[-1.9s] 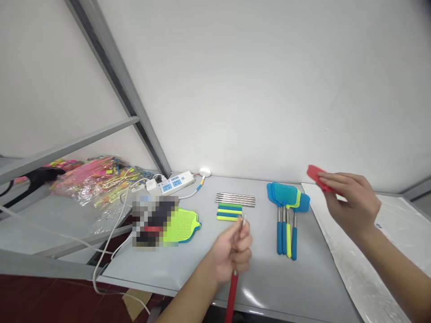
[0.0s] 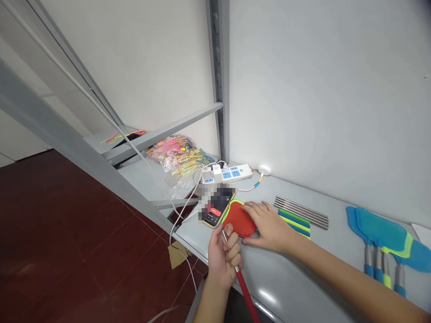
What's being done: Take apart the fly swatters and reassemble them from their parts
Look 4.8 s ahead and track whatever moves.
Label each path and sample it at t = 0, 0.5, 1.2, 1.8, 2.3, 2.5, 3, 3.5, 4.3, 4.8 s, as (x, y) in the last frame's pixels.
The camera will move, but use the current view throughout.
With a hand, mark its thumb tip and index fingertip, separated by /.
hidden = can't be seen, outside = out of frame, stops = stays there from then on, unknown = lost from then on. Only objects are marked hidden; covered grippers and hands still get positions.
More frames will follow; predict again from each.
red handle grip: (247, 297) (250, 296) (287, 253) (354, 272) (343, 278) (333, 276) (389, 316) (349, 272) (368, 297) (326, 254)
metal rod of the red swatter: (230, 250) (230, 247) (261, 233) (305, 239) (299, 245) (289, 244) (313, 253) (298, 234) (311, 246) (289, 229)
left hand: (223, 225)/(227, 236) (222, 223)/(226, 234) (244, 209)/(250, 221) (296, 229)/(308, 235) (303, 246)/(314, 260) (300, 249)/(309, 259) (321, 258)/(345, 276) (307, 237)/(323, 256) (322, 251)/(335, 268) (298, 227)/(305, 231)
right hand: (244, 243)/(241, 209) (240, 237)/(239, 204) (287, 257)/(288, 272) (344, 269)/(334, 287) (328, 274)/(332, 297) (312, 271)/(315, 286) (344, 274)/(346, 311) (322, 262)/(315, 271) (340, 271)/(340, 299) (308, 250)/(307, 260)

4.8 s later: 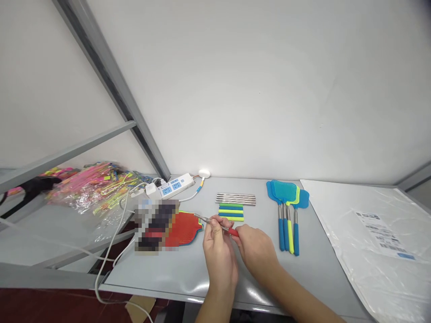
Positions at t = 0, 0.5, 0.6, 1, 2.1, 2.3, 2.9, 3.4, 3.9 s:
red handle grip: (234, 232) (236, 237) (244, 235) (239, 230) (230, 226) (230, 225) (230, 224) (227, 226) (227, 226)
metal rod of the red swatter: (215, 224) (202, 230) (189, 224) (199, 245) (209, 248) (209, 247) (210, 249) (250, 208) (252, 210)
left hand: (213, 220)/(222, 221) (193, 222)/(200, 222) (179, 219)/(187, 219) (189, 228)/(200, 230) (204, 227)/(210, 232) (205, 228)/(210, 233) (205, 227)/(211, 232) (249, 215)/(253, 225) (244, 210)/(244, 202)
right hand: (235, 234)/(238, 242) (240, 237)/(243, 244) (244, 236)/(245, 241) (238, 231)/(236, 228) (236, 225)/(237, 225) (236, 224)/(237, 225) (236, 225)/(236, 222) (264, 223)/(264, 212) (276, 216)/(274, 218)

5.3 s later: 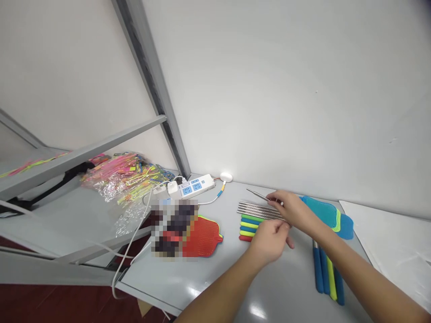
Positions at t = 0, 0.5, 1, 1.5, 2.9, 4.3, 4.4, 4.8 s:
metal rod of the red swatter: (265, 198) (256, 202) (256, 203) (257, 203) (265, 204) (265, 204) (265, 204) hidden
blue fly swatter head: (322, 213) (322, 213) (322, 213) (322, 213) (322, 213) (352, 203) (339, 205) (246, 240)
blue handle grip: (324, 271) (324, 271) (324, 271) (324, 271) (324, 271) (359, 321) outside (343, 310)
metal rod of the blue swatter: (322, 238) (322, 238) (322, 238) (322, 238) (322, 238) (352, 254) (343, 256) (285, 294)
left hand: (286, 224)/(294, 238) (292, 237)/(289, 245) (288, 233)/(286, 241) (287, 231)/(285, 239) (319, 264)/(313, 268) (360, 263)/(358, 267) (358, 271)/(354, 273) (243, 249)/(247, 239)
right hand: (272, 201)/(266, 202) (259, 202)/(257, 203) (262, 201)/(258, 205) (262, 200)/(260, 206) (355, 261)/(347, 256) (361, 286)/(343, 269) (350, 290)/(332, 274) (289, 307)/(288, 322)

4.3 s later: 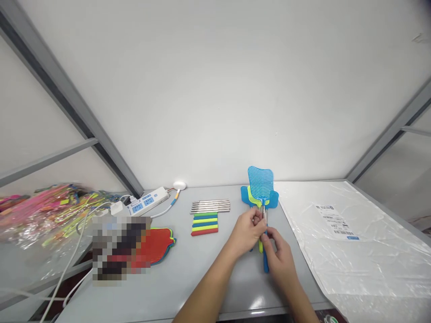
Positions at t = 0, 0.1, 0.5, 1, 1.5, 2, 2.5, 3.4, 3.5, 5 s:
blue fly swatter head: (261, 182) (252, 185) (186, 234) (159, 281) (164, 262) (157, 265) (154, 250) stops
blue handle grip: (265, 260) (260, 268) (251, 256) (240, 242) (230, 229) (219, 241) (208, 235) (182, 255) (187, 257) (236, 260)
metal rod of the blue swatter: (263, 217) (256, 220) (209, 263) (186, 282) (197, 246) (184, 262) (176, 247) (199, 229) (213, 223) (249, 236)
left hand: (264, 221)/(263, 224) (258, 226)/(258, 229) (178, 240)/(189, 233) (160, 280)/(148, 250) (140, 257)/(154, 255) (142, 254)/(154, 247) (115, 284)/(118, 277) (154, 264)/(162, 258) (199, 259)/(202, 246) (243, 260)/(240, 281)
right hand: (264, 236)/(259, 230) (256, 241)/(251, 236) (208, 267)/(212, 281) (183, 284)/(196, 299) (200, 250)/(191, 249) (175, 261)/(180, 259) (171, 246)/(176, 247) (188, 223)/(185, 235) (212, 209)/(205, 226) (262, 210)/(257, 239)

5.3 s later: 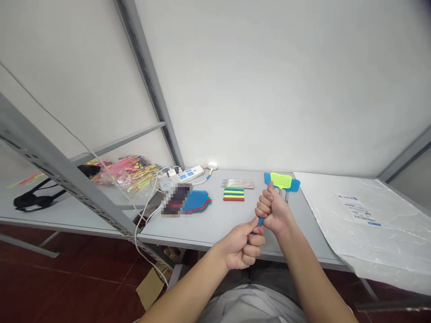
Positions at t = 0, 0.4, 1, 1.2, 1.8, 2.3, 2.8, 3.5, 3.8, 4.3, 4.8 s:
blue handle grip: (259, 223) (256, 220) (259, 212) (252, 207) (239, 198) (238, 199) (238, 196) (236, 196) (236, 196) (232, 193) (232, 193)
metal rod of the blue swatter: (268, 202) (271, 204) (265, 196) (259, 190) (294, 179) (269, 195) (264, 193) (260, 194) (261, 193) (261, 186) (255, 186)
left hand: (259, 219)/(255, 235) (258, 219)/(258, 228) (258, 209)/(253, 225) (249, 206)/(244, 220) (239, 204)/(243, 210) (232, 205)/(239, 203) (233, 202)/(238, 200) (233, 202)/(237, 198) (233, 202)/(237, 198) (239, 202)/(242, 198) (247, 204)/(250, 216)
right hand: (273, 179)/(272, 201) (283, 181)/(276, 204) (272, 172)/(270, 192) (265, 165)/(267, 185) (330, 156)/(321, 168) (279, 181)/(276, 194) (265, 185)/(263, 199) (264, 186)/(258, 196) (262, 187)/(253, 184) (276, 176)/(261, 177) (260, 175)/(252, 176)

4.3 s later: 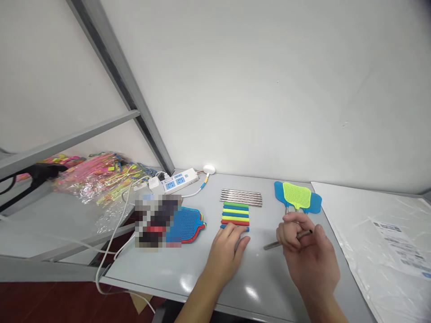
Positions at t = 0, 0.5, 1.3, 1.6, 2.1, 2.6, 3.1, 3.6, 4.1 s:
metal rod of the blue swatter: (288, 240) (273, 225) (229, 237) (239, 204) (234, 188) (237, 189) (237, 189) stops
left hand: (246, 239)/(249, 230) (258, 250)/(261, 267) (214, 227)/(222, 229) (221, 227)/(225, 223) (232, 237)/(238, 237) stops
right hand: (314, 224)/(288, 221) (285, 218)/(270, 212) (247, 251)/(238, 242) (257, 208)/(258, 211) (239, 188)/(239, 190) (243, 188)/(241, 191) (244, 188)/(242, 191) (258, 187)/(251, 189) (246, 187)/(245, 189)

